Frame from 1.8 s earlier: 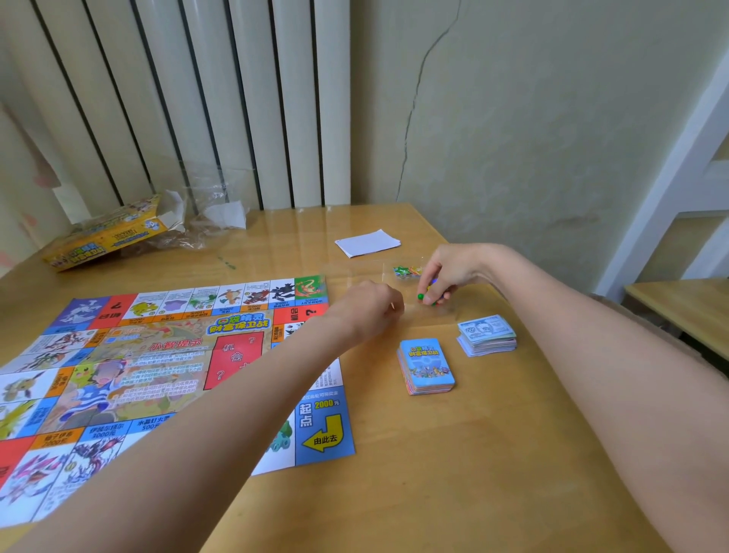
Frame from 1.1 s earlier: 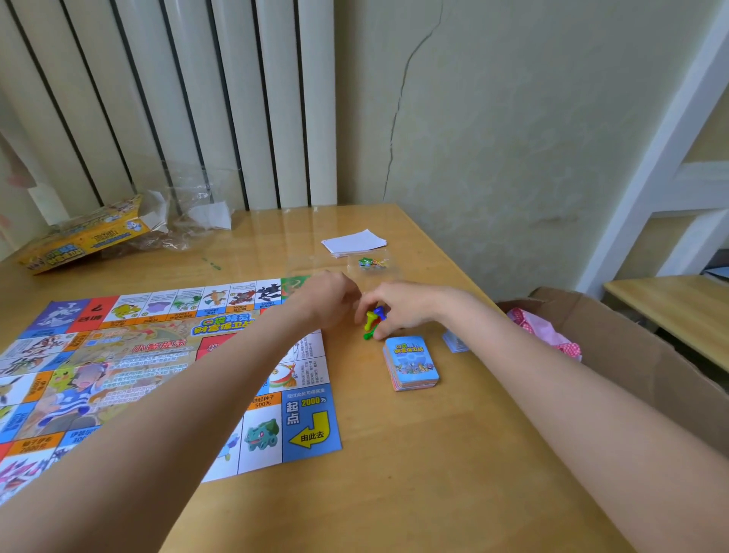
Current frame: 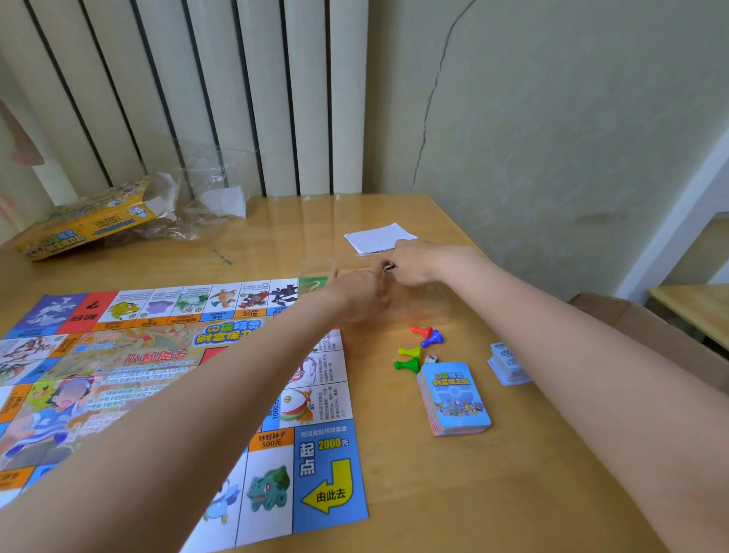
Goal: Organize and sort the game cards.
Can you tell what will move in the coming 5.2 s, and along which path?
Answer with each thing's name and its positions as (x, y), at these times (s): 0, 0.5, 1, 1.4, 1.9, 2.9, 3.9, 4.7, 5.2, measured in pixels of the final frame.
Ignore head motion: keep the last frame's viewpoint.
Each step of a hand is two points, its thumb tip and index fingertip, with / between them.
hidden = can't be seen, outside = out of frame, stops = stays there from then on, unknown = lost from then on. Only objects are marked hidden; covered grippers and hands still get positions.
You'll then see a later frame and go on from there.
clear plastic tray: (382, 291) (387, 291) (385, 291) (383, 287) (382, 280) (368, 280) (358, 221) (370, 226) (370, 226)
yellow pawn: (410, 352) (410, 352) (410, 352) (410, 352) (410, 352) (410, 352) (410, 352) (399, 334) (391, 322)
bunch of small cardboard tokens: (390, 267) (393, 261) (402, 254) (451, 238) (482, 302) hidden (459, 312) stops
left hand: (387, 295)/(388, 255) (388, 298)/(383, 261) (387, 298)/(377, 263) (384, 297)/(377, 265) (385, 284)/(392, 269) (350, 296)/(354, 292) (317, 258)/(330, 240) (411, 362)/(437, 349) (388, 326)/(408, 307)
right hand: (393, 269)/(371, 270) (392, 273)/(384, 273) (409, 259)/(400, 263) (454, 248)/(446, 249) (476, 303)/(462, 295) (420, 329)/(416, 317) (409, 234)/(396, 226) (459, 416)/(454, 378) (456, 431)/(438, 369)

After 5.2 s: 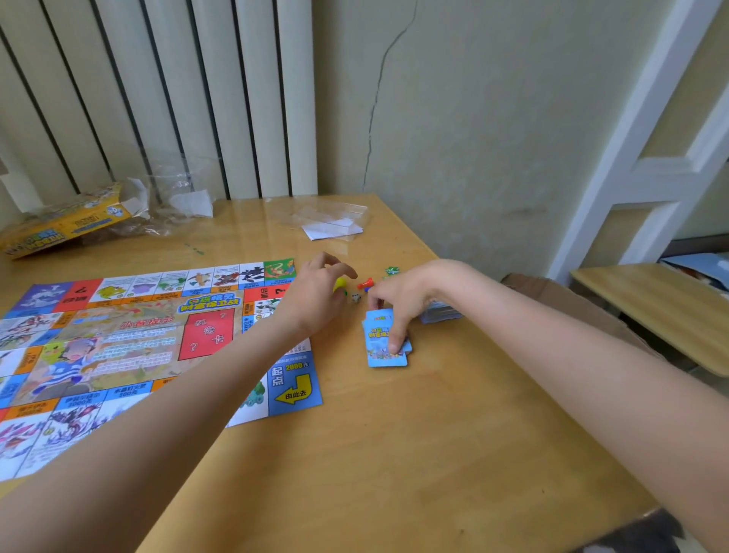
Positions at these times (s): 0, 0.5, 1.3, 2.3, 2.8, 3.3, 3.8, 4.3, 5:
deck of mixed-color game cards: (386, 337) (351, 297) (303, 294) (297, 303) (294, 310) (306, 311) (288, 314) (298, 314) (295, 332)
blue game card: hidden hidden (338, 277) (361, 342) hidden hidden hidden hidden hidden
blue game card: hidden hidden hidden (319, 307) (359, 332) (366, 343) hidden hidden hidden
blue game card: hidden hidden hidden hidden (310, 311) (347, 309) (367, 329) (365, 338) (365, 338)
yellow game card: hidden hidden hidden hidden hidden hidden (295, 316) (331, 308) (362, 338)
left hand: (337, 285)/(352, 272) (350, 263)/(386, 284) (314, 284)/(323, 281) (321, 297)/(319, 294) (307, 312)/(305, 303) (325, 313)/(333, 302) (309, 316)/(306, 305) (317, 307)/(330, 302) (318, 337)/(311, 326)
right hand: (387, 350)/(376, 314) (356, 312)/(333, 289) (342, 281)/(351, 274) (327, 301)/(334, 307) (361, 334)/(376, 327) (344, 307)/(350, 306) (359, 324)/(372, 319) (330, 316)/(332, 312) (368, 349)/(379, 338)

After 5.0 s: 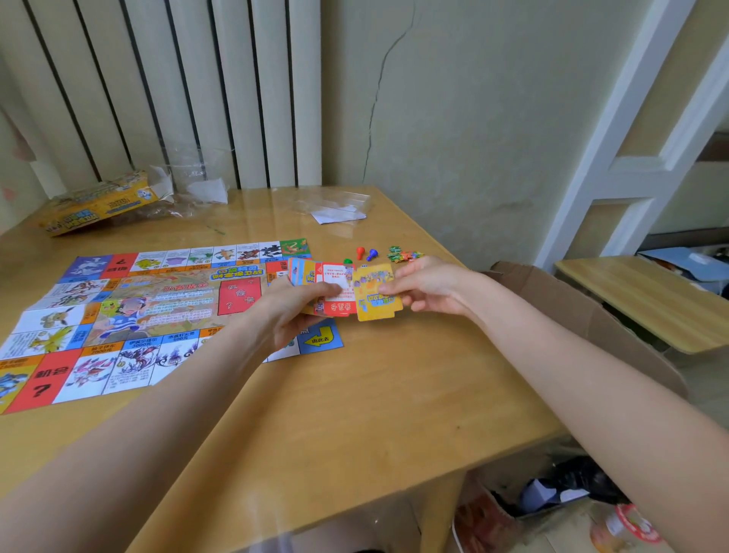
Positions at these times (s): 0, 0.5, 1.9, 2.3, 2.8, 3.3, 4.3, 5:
deck of mixed-color game cards: (320, 286) (324, 297) (325, 238) (309, 265) (340, 254) (320, 242) (321, 253) (312, 238)
yellow game card: (376, 292) (395, 342) stops
red chance card: (337, 290) (340, 302) (364, 226) (371, 250) (369, 259) (364, 260) (354, 268) (351, 265)
left hand: (339, 292)/(333, 283) (343, 300)/(330, 289) (343, 220)/(348, 232) (323, 250)/(319, 260) (351, 240)/(347, 248) (331, 230)/(328, 236) (335, 241)/(330, 250) (323, 239)/(333, 234)
right hand: (379, 303)/(389, 293) (393, 343)/(403, 319) (385, 210)/(366, 228) (374, 254)/(369, 242) (371, 259)/(370, 249) (372, 256)/(367, 253) (355, 263)/(358, 260) (338, 239)/(343, 230)

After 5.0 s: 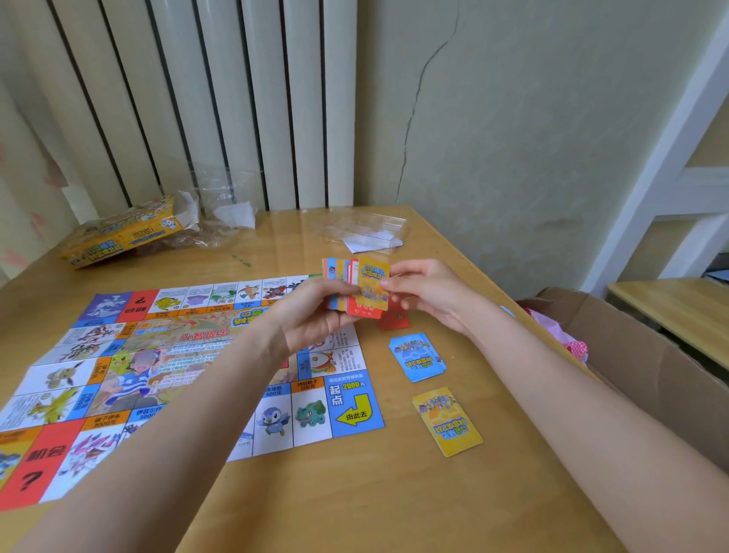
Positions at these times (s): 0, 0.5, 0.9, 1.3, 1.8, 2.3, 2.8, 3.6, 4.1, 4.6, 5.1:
deck of mixed-color game cards: (346, 285) (348, 307) (370, 336) (361, 327) (338, 294) (335, 296) (364, 302) (349, 315) (371, 337) (368, 329) (359, 320)
yellow game card: (372, 282) (404, 323) (446, 420) stops
red chance card: hidden (366, 310) (390, 341) (395, 323) (397, 273) (398, 300) (396, 310) stops
blue penguin game card: hidden hidden hidden hidden (352, 291) (350, 297) (376, 306) (400, 292) (420, 360) (411, 358) (411, 358)
yellow game card: hidden hidden hidden hidden hidden hidden hidden (358, 317) (377, 340) (375, 332) (411, 312)
left hand: (360, 287)/(371, 280) (363, 314)/(361, 304) (387, 346)/(384, 332) (384, 330)/(386, 322) (346, 297)/(345, 294) (345, 300)/(344, 297) (372, 307)/(369, 300) (357, 321)/(359, 315) (378, 347)/(376, 338) (380, 336)/(378, 325) (370, 332)/(376, 319)
right hand: (377, 285)/(382, 273) (402, 321)/(404, 313) (441, 423)/(433, 393) (399, 317)/(402, 322) (405, 273)/(401, 273) (400, 294)/(406, 285) (395, 299)/(401, 305) (414, 290)/(403, 290) (420, 336)/(420, 316) (406, 327)/(408, 320) (411, 312)/(419, 308)

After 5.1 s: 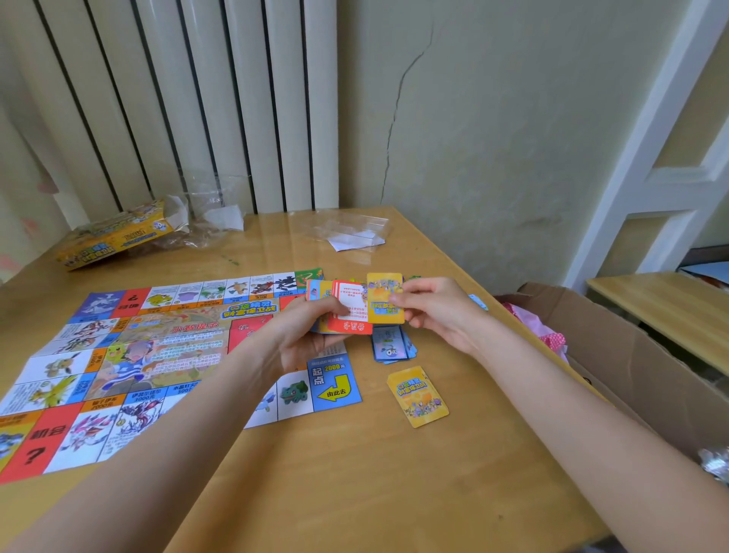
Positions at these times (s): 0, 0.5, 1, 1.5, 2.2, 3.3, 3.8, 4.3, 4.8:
deck of mixed-color game cards: (338, 307) (352, 325) (355, 317) (326, 299) (315, 285) (340, 272) (337, 291) (338, 324) (348, 328)
yellow game card: (385, 298) (413, 396) (417, 395) (417, 395) (417, 395) (417, 395) (417, 395) hidden hidden
red chance card: (352, 308) (365, 327) (385, 317) (373, 296) (379, 284) (370, 304) stops
yellow game card: hidden hidden hidden hidden (324, 285) (348, 272) (372, 288) (418, 380) (418, 396)
blue game card: hidden hidden hidden hidden hidden hidden hidden (345, 326) (373, 331)
left hand: (349, 317)/(354, 305) (362, 338)/(363, 323) (370, 325)/(380, 310) (350, 295)/(354, 290) (327, 277)/(324, 277) (355, 270)/(357, 270) (358, 304)/(364, 287) (351, 333)/(363, 327) (374, 335)/(374, 327)
right hand: (386, 299)/(393, 295) (414, 403)/(407, 372) (386, 314)/(390, 313) (377, 298)/(379, 298) (377, 281)/(382, 274) (365, 266)/(364, 276) (375, 290)/(382, 287) (417, 377)/(433, 375) (381, 311)/(395, 330)

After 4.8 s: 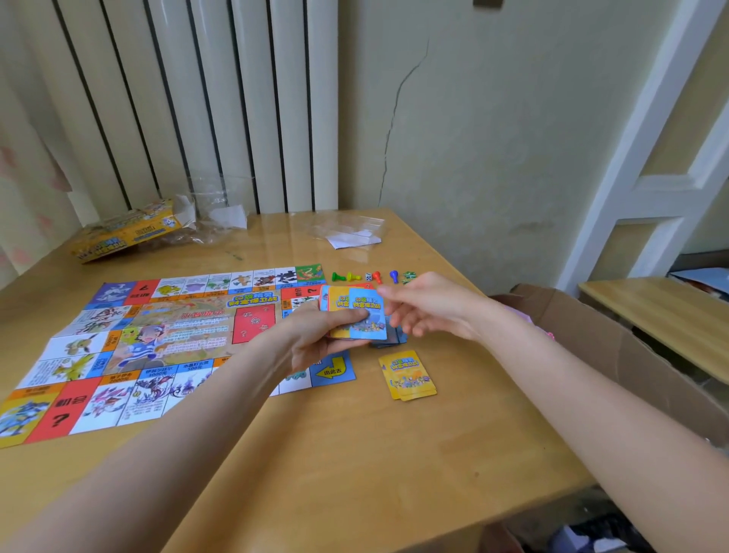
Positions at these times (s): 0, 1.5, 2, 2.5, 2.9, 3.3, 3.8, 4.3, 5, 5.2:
deck of mixed-color game cards: (344, 311) (347, 298) (342, 304) (342, 304) (358, 350) (360, 327) (338, 302) (329, 300) (305, 282) (311, 282)
blue game card: (367, 314) (391, 332) (391, 332) (391, 332) (391, 332) (391, 332) (391, 332) hidden hidden hidden
yellow game card: hidden (373, 299) (385, 307) (396, 326) (411, 374) stops
blue game card: hidden hidden hidden (350, 302) (362, 351) (369, 327) (369, 298) (386, 324) stops
red chance card: hidden hidden hidden hidden hidden hidden (341, 297) (341, 299) (382, 268) (363, 294)
left hand: (367, 318)/(368, 312) (362, 298)/(374, 294) (361, 305)/(369, 297) (351, 307)/(355, 305) (366, 353)/(372, 355) (371, 327)/(374, 323) (357, 306)/(358, 297) (344, 298)/(347, 295) (313, 269)/(331, 276) (318, 269)/(334, 277)
right hand: (374, 296)/(387, 314) (370, 290)/(378, 294) (378, 300)/(386, 301) (395, 327)/(406, 326) (401, 365)/(427, 355) (386, 318)/(409, 328) (365, 302)/(372, 302) (384, 328)/(404, 320) (385, 261)/(396, 268) (365, 267)/(372, 263)

